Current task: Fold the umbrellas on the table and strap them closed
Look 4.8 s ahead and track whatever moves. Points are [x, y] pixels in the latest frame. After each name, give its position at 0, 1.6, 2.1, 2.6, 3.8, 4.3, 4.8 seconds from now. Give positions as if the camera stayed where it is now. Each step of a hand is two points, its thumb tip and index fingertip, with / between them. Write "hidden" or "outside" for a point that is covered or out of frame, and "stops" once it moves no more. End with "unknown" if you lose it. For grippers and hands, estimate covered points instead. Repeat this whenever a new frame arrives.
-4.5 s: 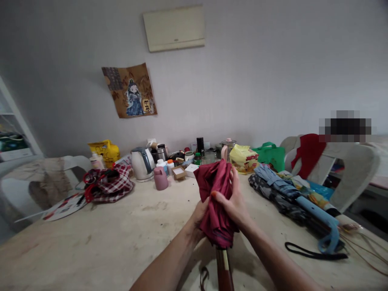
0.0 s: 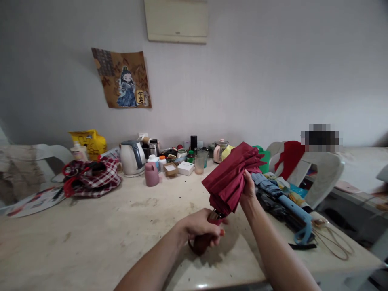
burgundy folding umbrella: [227, 190] [225, 181] [224, 183] [220, 187] [209, 204] [211, 199] [213, 194]
left hand: [223, 236]/[226, 223] [219, 212]/[216, 206] [210, 204]/[210, 196] [217, 204]/[211, 197] [203, 190]/[198, 194] [206, 190]/[202, 196] [199, 187]/[217, 212]
right hand: [241, 169]/[237, 168] [231, 173]/[228, 172] [223, 173]/[227, 171] [216, 178]/[220, 176] unknown

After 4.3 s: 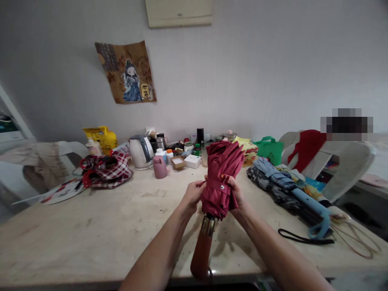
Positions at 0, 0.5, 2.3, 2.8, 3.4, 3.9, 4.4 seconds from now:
burgundy folding umbrella: [218, 191] [220, 186] [217, 188] [204, 181] [195, 175] [203, 177] [197, 174]
left hand: [214, 182]/[209, 187] [206, 179]/[225, 203] [217, 209]/[223, 207] [200, 194]/[213, 198] [190, 185]/[210, 185] [202, 190]/[211, 194] [195, 186]/[203, 185]

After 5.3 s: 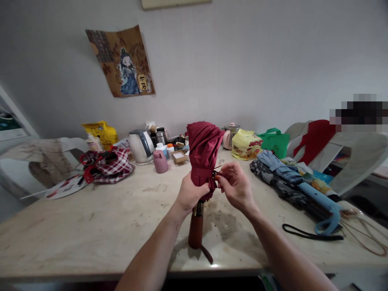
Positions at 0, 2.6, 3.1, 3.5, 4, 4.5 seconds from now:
burgundy folding umbrella: [202, 170] [213, 194] [221, 195] [236, 217] [256, 221] [251, 215]
left hand: [218, 186]/[207, 176] [229, 187]/[216, 159] [224, 155]/[214, 146] [204, 147]/[204, 152] [233, 177]/[228, 170] [220, 165]/[214, 161]

